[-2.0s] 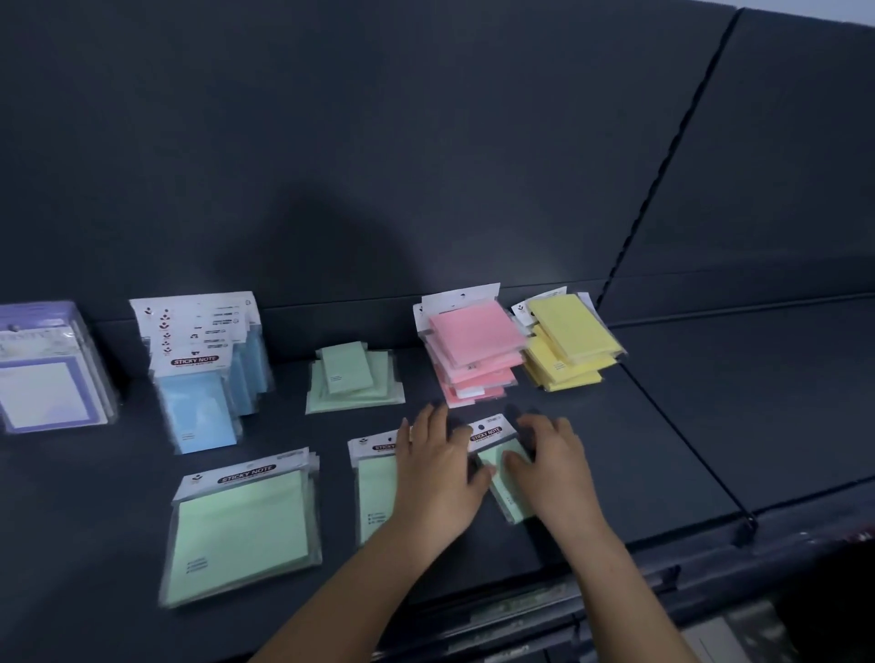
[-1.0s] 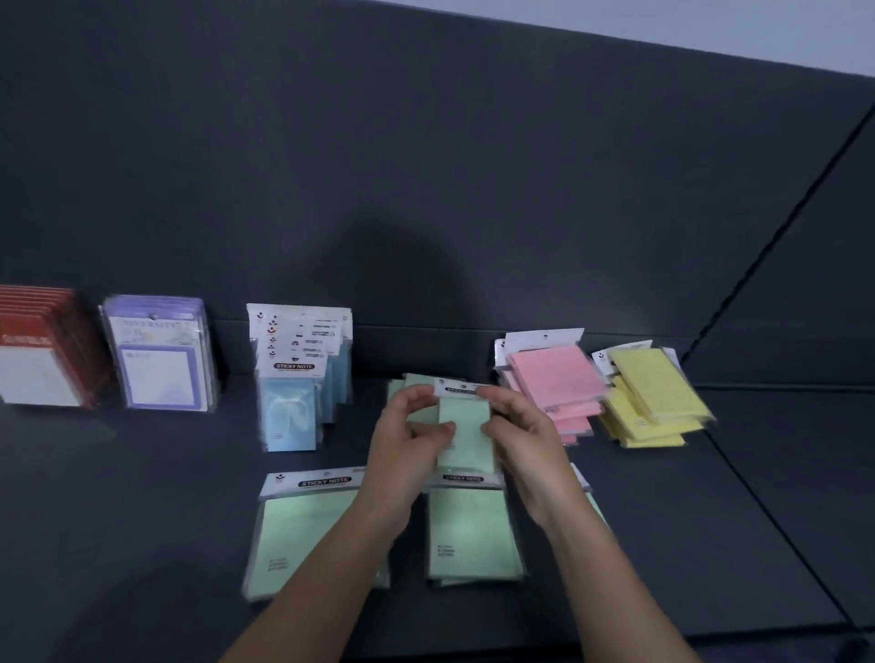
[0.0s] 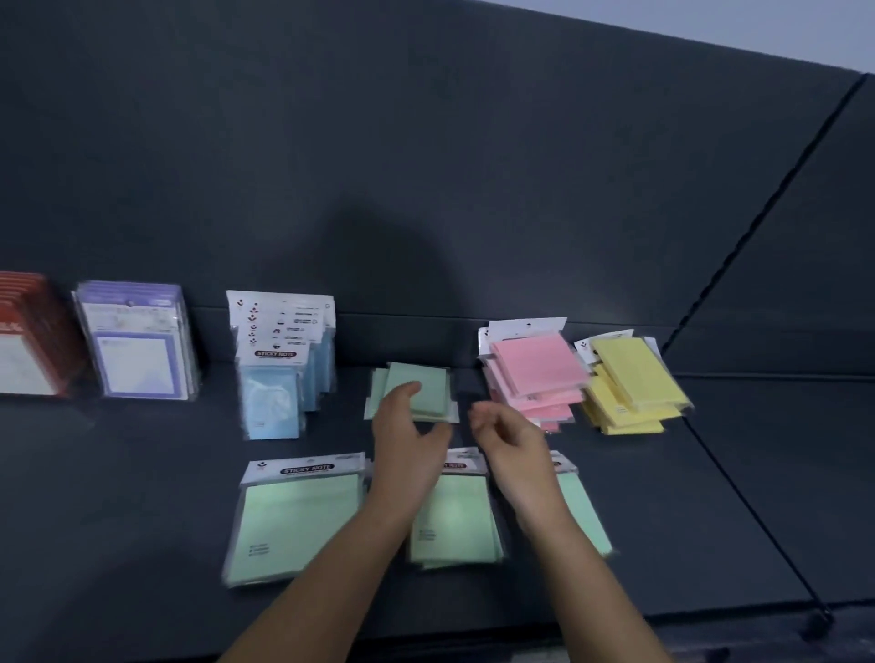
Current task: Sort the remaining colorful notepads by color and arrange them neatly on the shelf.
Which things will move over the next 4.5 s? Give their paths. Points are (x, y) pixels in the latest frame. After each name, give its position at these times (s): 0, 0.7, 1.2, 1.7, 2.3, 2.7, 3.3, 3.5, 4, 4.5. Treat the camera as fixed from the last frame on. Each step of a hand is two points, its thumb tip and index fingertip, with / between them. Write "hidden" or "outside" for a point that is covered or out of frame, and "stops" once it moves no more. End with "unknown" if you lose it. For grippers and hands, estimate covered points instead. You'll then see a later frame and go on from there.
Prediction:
square green sticky note pack: (418, 390) (419, 414) (459, 497) (452, 515) stops
wide green sticky note pack: (377, 392) (377, 392) (377, 392) (377, 392) (399, 386) (388, 386) (340, 449) (272, 492) (261, 554) (271, 542)
left hand: (439, 422)/(425, 380) (400, 412)/(382, 395) (429, 483)/(434, 460) (414, 462)/(411, 439) (392, 395)/(384, 382) (382, 368)/(356, 341) (360, 423)/(370, 414) (296, 432)/(280, 396) (247, 495)/(214, 461) (273, 526)/(276, 475)
right hand: (475, 422)/(466, 406) (443, 419)/(452, 396) (457, 486)/(470, 448) (444, 454)/(459, 420) (438, 418)/(445, 399) (425, 414)/(429, 392) (375, 423)/(379, 373) (355, 413)/(356, 414) (332, 495)/(360, 440) (344, 501)/(355, 450)

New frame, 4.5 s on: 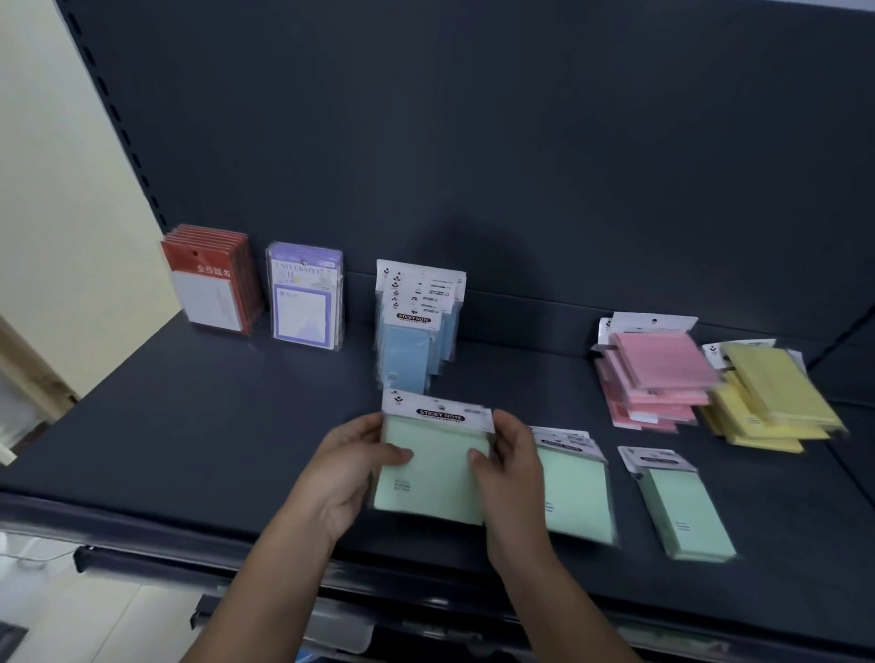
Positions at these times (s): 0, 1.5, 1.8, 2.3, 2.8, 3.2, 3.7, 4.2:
square green sticky note pack: (574, 489) (574, 489) (574, 489) (574, 489) (574, 489) (574, 489) (559, 479) (537, 444)
wide green sticky note pack: (433, 461) (534, 330) (535, 331) (532, 324) (532, 324) (539, 308) stops
left hand: (410, 461)/(410, 420) (499, 346)/(491, 301) (503, 346)/(488, 307) (499, 354)/(486, 311) (504, 357)/(476, 317) (516, 412)/(517, 427) (550, 461)/(537, 439) (518, 423)/(527, 396)
right hand: (468, 453)/(483, 409) (556, 342)/(574, 305) (552, 355)/(574, 319) (549, 367)/(562, 332) (543, 360)/(571, 332) (569, 419)/(557, 398) (571, 483)/(580, 448) (551, 455)/(547, 433)

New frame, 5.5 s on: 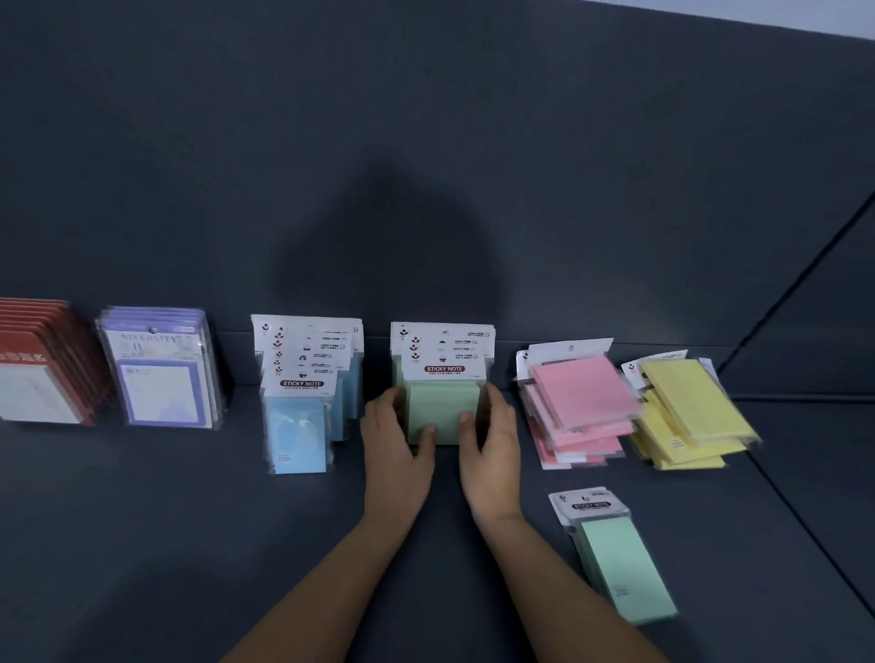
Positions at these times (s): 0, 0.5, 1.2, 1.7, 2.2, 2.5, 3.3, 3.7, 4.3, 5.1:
narrow green sticky note pack: (621, 558) (621, 558) (610, 555) (476, 450) (435, 424) (441, 425) stops
wide pink sticky note pack: (584, 392) (584, 392) (584, 392) (584, 392) (584, 392) (584, 392) (597, 395) (636, 393) (693, 517) (563, 570)
left hand: (428, 426)/(402, 388) (441, 464)/(427, 428) (609, 555)/(606, 535) (458, 465)/(457, 409) (419, 451)/(413, 409) (424, 452)/(415, 409) (562, 409)/(539, 395) (575, 410)/(567, 391) (596, 467)/(586, 451) (471, 506)/(431, 462)
right hand: (465, 412)/(481, 379) (482, 453)/(496, 406) (634, 563)/(619, 560) (482, 478)/(494, 423) (452, 449)/(457, 406) (458, 449)/(464, 411) (625, 421)/(626, 378) (636, 418)/(626, 404) (604, 459)/(622, 440) (527, 505)/(515, 479)

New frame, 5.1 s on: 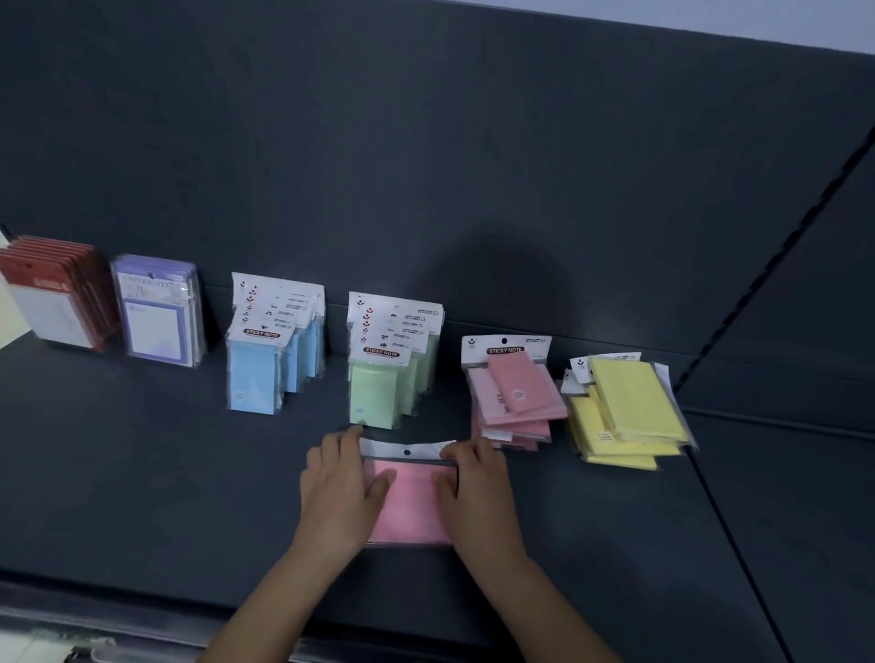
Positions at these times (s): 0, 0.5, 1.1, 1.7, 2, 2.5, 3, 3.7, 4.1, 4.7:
narrow pink sticky note pack: (520, 381) (522, 380) (516, 395) (554, 546) (547, 552) stops
wide pink sticky note pack: (488, 387) (488, 387) (488, 387) (488, 387) (488, 387) (546, 370) (560, 397) (399, 506) (394, 514) (394, 514)
left hand: (389, 461)/(363, 418) (492, 404)/(490, 373) (490, 381)/(485, 358) (520, 528)/(536, 497) (491, 450)/(490, 424) (501, 393)/(506, 379) (492, 393)/(486, 358) (351, 468)/(347, 431) (465, 418)/(460, 391) (473, 402)/(465, 393)
right hand: (440, 469)/(436, 445) (529, 396)/(545, 367) (490, 409)/(525, 369) (559, 518)/(548, 495) (563, 480)/(553, 453) (512, 403)/(523, 375) (552, 392)/(584, 360) (421, 481)/(447, 452) (509, 432)/(520, 396) (533, 425)/(538, 414)

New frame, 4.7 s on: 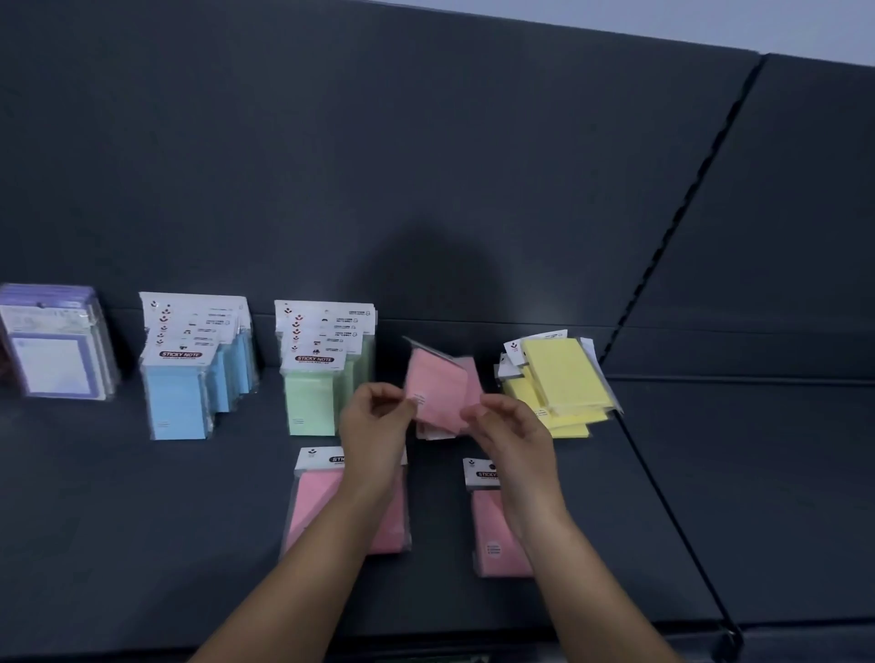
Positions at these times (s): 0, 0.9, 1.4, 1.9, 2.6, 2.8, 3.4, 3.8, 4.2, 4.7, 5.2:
square pink sticky note pack: (437, 388) (244, 467) (223, 508) (207, 516) stops
wide pink sticky note pack: (469, 383) (469, 383) (469, 383) (454, 392) (423, 440) (395, 438) (343, 490) (332, 512) (339, 497) stops
narrow pink sticky note pack: hidden hidden hidden hidden (441, 382) (441, 382) (441, 382) (441, 382) (445, 386) (450, 385) (497, 484)
left hand: (413, 397)/(403, 390) (206, 476)/(193, 461) (217, 495)/(201, 463) (446, 417)/(433, 388) (385, 424)/(377, 422) (340, 417)/(343, 474) (322, 457)/(323, 439) (321, 461)/(309, 446) (413, 417)/(428, 395) (440, 390)/(440, 384) (479, 462)/(484, 445)
right hand: (470, 412)/(474, 400) (287, 436)/(279, 411) (240, 474)/(234, 439) (456, 429)/(466, 401) (455, 405)/(470, 397) (432, 425)/(446, 405) (393, 458)/(402, 435) (377, 469)/(397, 442) (453, 401)/(466, 372) (469, 400)/(458, 389) (505, 459)/(506, 433)

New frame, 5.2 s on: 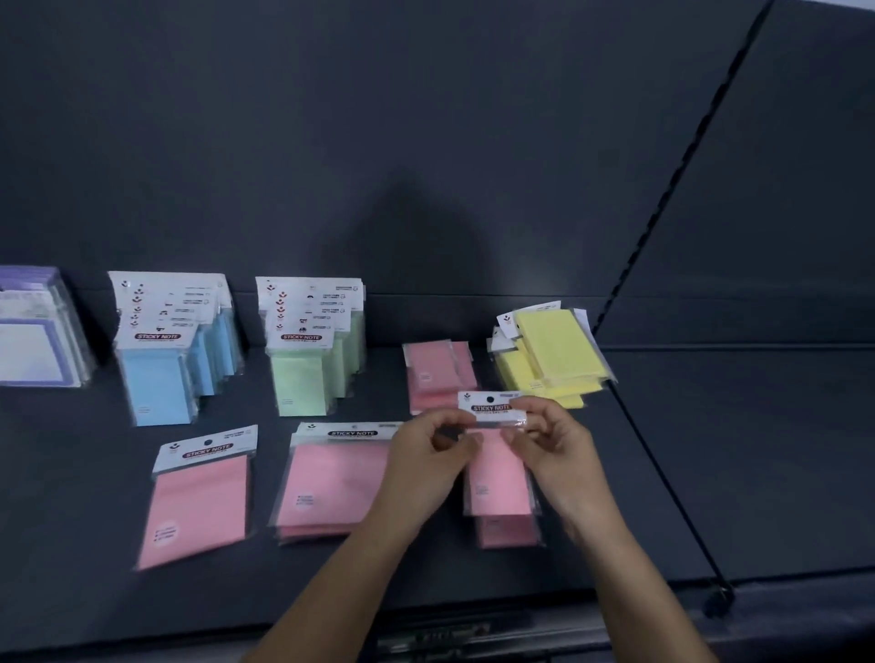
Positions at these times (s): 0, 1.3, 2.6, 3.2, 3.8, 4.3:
narrow pink sticky note pack: (495, 458) (494, 497) hidden hidden hidden hidden
narrow pink sticky note pack: (433, 366) (445, 386) (504, 491) stops
square pink sticky note pack: (462, 369) (462, 369) (462, 369) (442, 356) (358, 417) (165, 503)
left hand: (476, 437)/(480, 420) (438, 403)/(433, 371) (454, 403)/(437, 369) (423, 364)/(430, 374) (345, 406)/(352, 365) (183, 475)/(163, 445)
right hand: (502, 433)/(502, 406) (459, 383)/(461, 380) (481, 405)/(477, 378) (462, 364)/(455, 370) (393, 399)/(393, 369) (207, 475)/(211, 437)

